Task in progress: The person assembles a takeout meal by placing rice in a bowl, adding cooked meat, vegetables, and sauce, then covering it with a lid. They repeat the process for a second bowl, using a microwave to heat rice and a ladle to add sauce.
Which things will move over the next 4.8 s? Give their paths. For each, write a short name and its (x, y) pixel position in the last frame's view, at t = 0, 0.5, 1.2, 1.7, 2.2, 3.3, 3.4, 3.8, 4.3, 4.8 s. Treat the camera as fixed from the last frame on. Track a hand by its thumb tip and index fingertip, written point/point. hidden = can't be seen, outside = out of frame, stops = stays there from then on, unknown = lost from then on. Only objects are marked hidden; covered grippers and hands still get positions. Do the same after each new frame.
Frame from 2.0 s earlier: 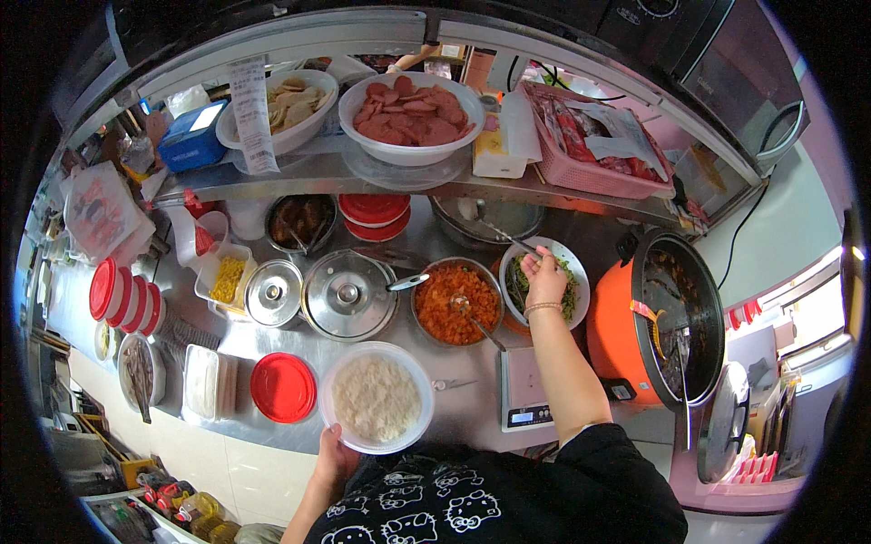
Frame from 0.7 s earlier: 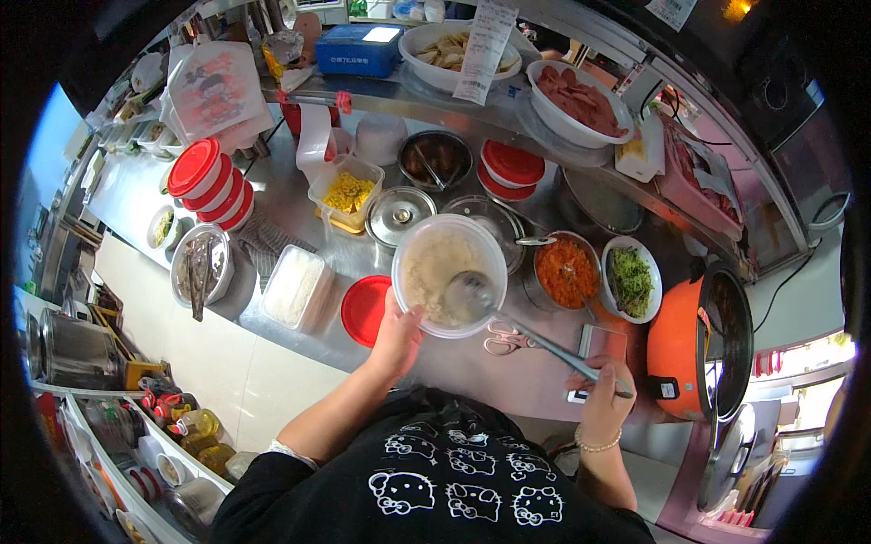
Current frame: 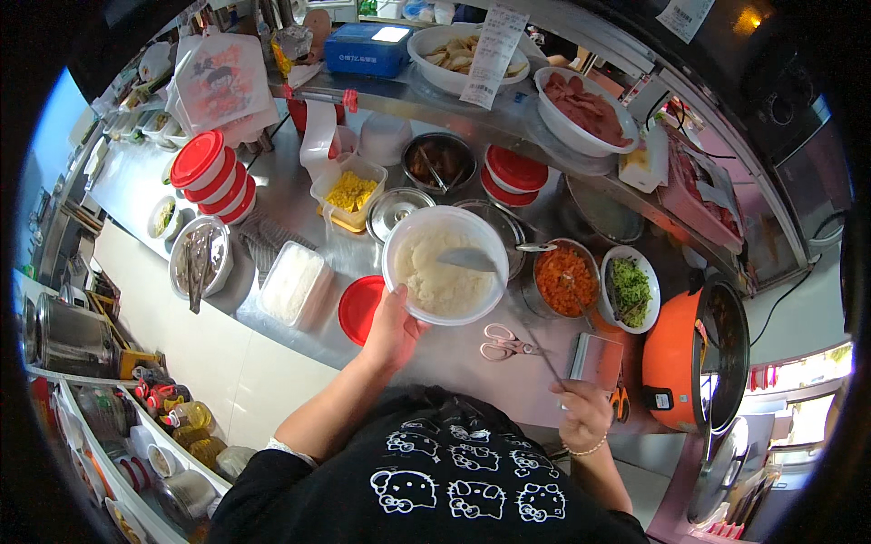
white plastic bowl of rice: (445, 265) (446, 264) (465, 286) (453, 282) (467, 294) (463, 293) (460, 293) (457, 305) (413, 324) (345, 308)
steel serving ladle: (517, 316) (511, 326) (508, 314) (545, 317) (522, 320) (563, 291) (584, 288) (629, 248) (603, 253) (600, 238)
left hand: (401, 285)/(416, 270) (398, 283)/(416, 268) (423, 307)/(423, 279) (412, 300)/(416, 276) (421, 308)/(427, 286) (415, 301)/(429, 287) (410, 304)/(430, 288) (406, 320)/(423, 303) (372, 356)/(387, 327) (297, 336)/(327, 308)
right hand: (570, 400)/(561, 398) (572, 413)/(567, 403) (602, 349)/(584, 350) (620, 355)/(601, 358) (599, 364)/(583, 364) (630, 364)/(615, 354) (644, 355)/(632, 344) (653, 277)/(647, 271) (598, 278)/(604, 260) (460, 220)/(473, 206)

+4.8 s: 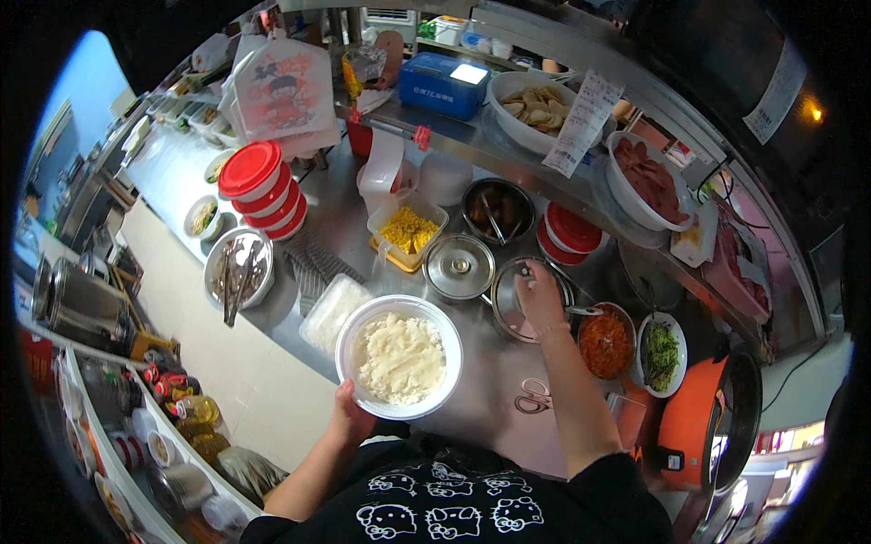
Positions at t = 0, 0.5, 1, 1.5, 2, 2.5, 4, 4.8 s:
white plastic bowl of rice: (399, 356) (354, 323) (363, 305) (365, 306) (361, 306) (365, 305) (385, 286) (396, 290)
metal tongs: (493, 219) (491, 213) (519, 224) (518, 227) (528, 221) (528, 221) (431, 316) (416, 295)
braised pork belly slice: hidden hidden hidden hidden hidden (510, 219) (404, 282) (406, 280)
left hand: (349, 381)/(376, 351) (299, 330)/(331, 320) (307, 309)/(340, 304) (311, 308)/(338, 305) (307, 310)/(338, 305) (311, 310)/(341, 305) (336, 300)/(361, 289) (348, 303)/(366, 288)
right hand: (517, 277)/(529, 263) (495, 226)/(527, 227) (526, 239)/(544, 237) (525, 242)/(531, 243) (532, 241)/(540, 243) (531, 241)/(535, 249) (460, 354)/(464, 323) (447, 337)/(448, 304)

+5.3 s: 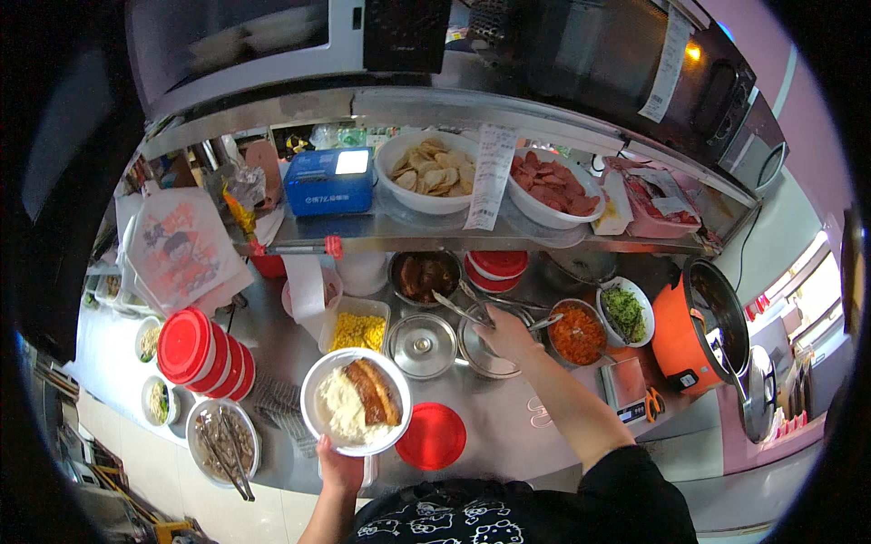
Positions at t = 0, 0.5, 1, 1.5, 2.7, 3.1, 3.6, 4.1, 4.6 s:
white plastic bowl of rice: (357, 401) (339, 420) (378, 421) (408, 495) hidden hidden hidden hidden hidden
metal tongs: (460, 310) (426, 285) (436, 285) stops
braised pork belly slice: (373, 392) (354, 410) (395, 415) (424, 485) hidden hidden hidden hidden hidden
left hand: (323, 435)/(341, 409) (306, 456)/(320, 428) (337, 457)/(356, 427) (388, 530)/(382, 502) unknown
right hand: (477, 329)/(488, 304) (443, 288)/(453, 267) (492, 407)/(485, 405) (461, 444)/(454, 449) unknown

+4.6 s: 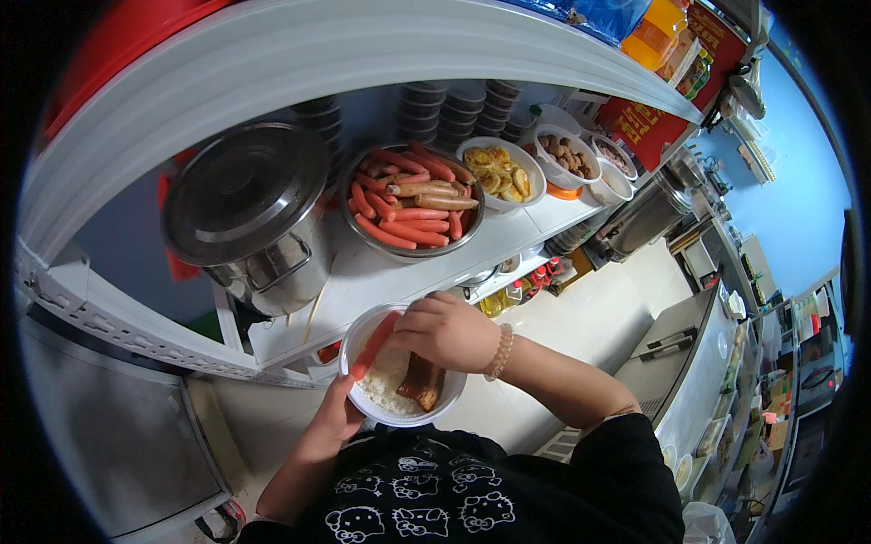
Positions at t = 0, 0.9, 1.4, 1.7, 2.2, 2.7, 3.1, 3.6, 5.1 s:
white plastic bowl of rice: (403, 364) (415, 339) (420, 333) (417, 338) (415, 341) (540, 514) outside outside hidden
braised pork belly slice: (423, 381) (436, 338) (440, 310) (439, 313) (442, 323) (543, 511) outside outside hidden
red sausage: (374, 345) (386, 331) (397, 321) (395, 323) (391, 325) (538, 482) outside outside outside
fried egg: hidden (495, 175) (432, 357) (422, 362) (421, 367) (514, 514) outside outside hidden
left hand: (351, 372)/(373, 352) (369, 361)/(388, 340) (384, 344)/(392, 319) (380, 349)/(390, 321) (373, 352)/(389, 326) (498, 470)/(515, 463) outside outside outside
right hand: (417, 344)/(393, 339) (492, 170)/(501, 168) (450, 347)/(446, 334) (442, 358)/(434, 337) (490, 337)/(483, 324) (541, 541)/(537, 530) outside outside unknown

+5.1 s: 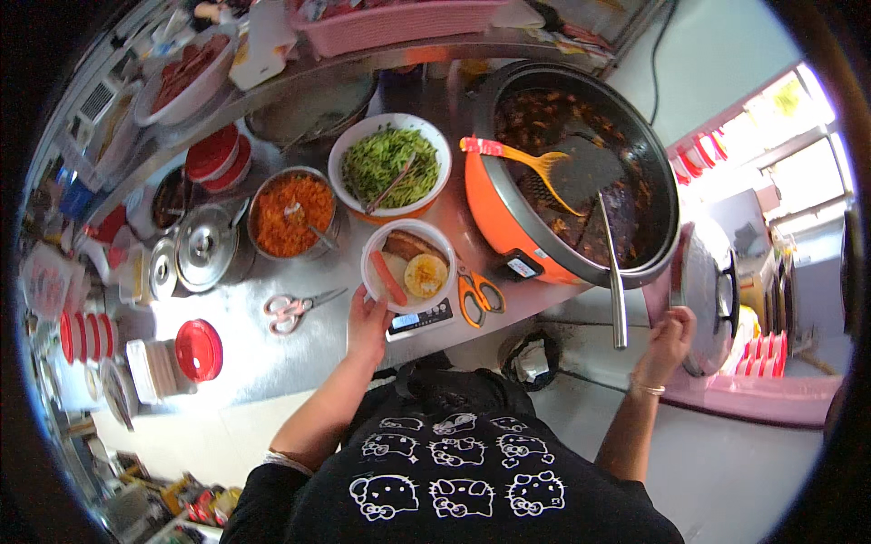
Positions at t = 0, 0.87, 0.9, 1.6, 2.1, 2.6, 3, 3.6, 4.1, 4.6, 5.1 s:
long-handled steel sauce ladle: (612, 265) (539, 214) (539, 225) (642, 263) stops
yellow slotted spoon: (531, 163) (531, 163) (531, 163) (525, 157) (588, 210) (587, 195) (570, 194) (578, 218) (584, 223) (616, 220) (585, 220)
left hand: (380, 297)/(367, 281) (432, 350)/(442, 309) (433, 351)/(441, 309) (388, 364)/(401, 351) (379, 333)/(388, 322) (365, 341)/(376, 335) (359, 346)/(369, 341) (357, 343)/(370, 340) (357, 343)/(369, 340) (352, 343)/(364, 341) (349, 345)/(361, 341)
right hand: (668, 316)/(669, 310) (494, 192)/(504, 169) (494, 196)/(505, 177) (486, 147)/(487, 151) (612, 270)/(607, 245) (622, 243)/(614, 237) (612, 234)/(600, 232) (624, 274)/(609, 270) (625, 296)/(612, 285) (647, 288)/(646, 271) (622, 254)/(609, 253)

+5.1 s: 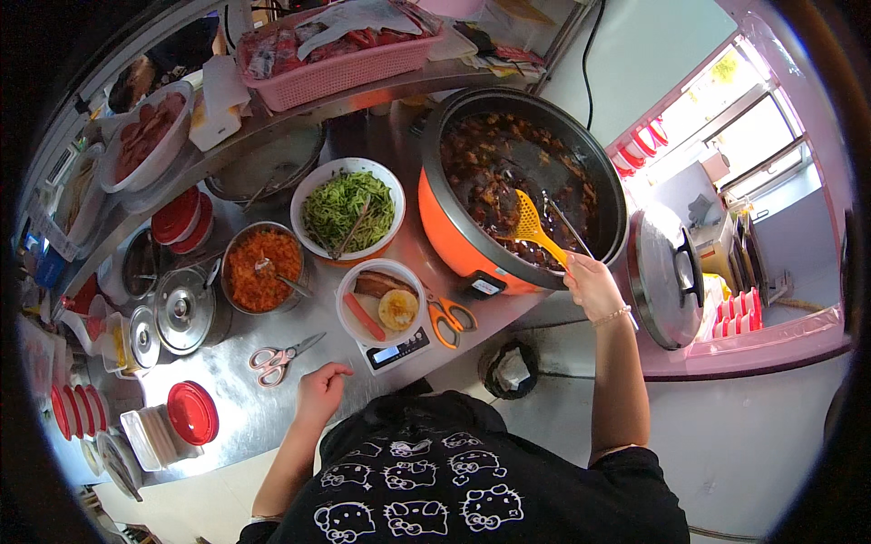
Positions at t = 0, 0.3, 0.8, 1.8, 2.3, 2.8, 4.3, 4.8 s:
yellow slotted spoon: (532, 228) (537, 220) (539, 236) (544, 231) (511, 266) (436, 309) (448, 285) (451, 284)
scoop of braised meat chunks: (504, 215) (504, 200) (508, 214) (516, 202) (472, 236) (399, 299) (384, 308) (384, 308)
left hand: (339, 378)/(348, 372) (337, 376)/(347, 372) (338, 372)/(348, 368) (337, 378)/(346, 373) (338, 380)/(347, 376) (340, 383)/(349, 377) (371, 347)/(353, 328) (368, 343)/(354, 328)
right hand: (569, 253)/(558, 254) (580, 265)/(567, 260) (581, 290)/(568, 284) (584, 303)/(576, 291) (562, 343)/(552, 331) (499, 364)/(492, 352) (510, 353)/(506, 337) (513, 352)/(508, 336)

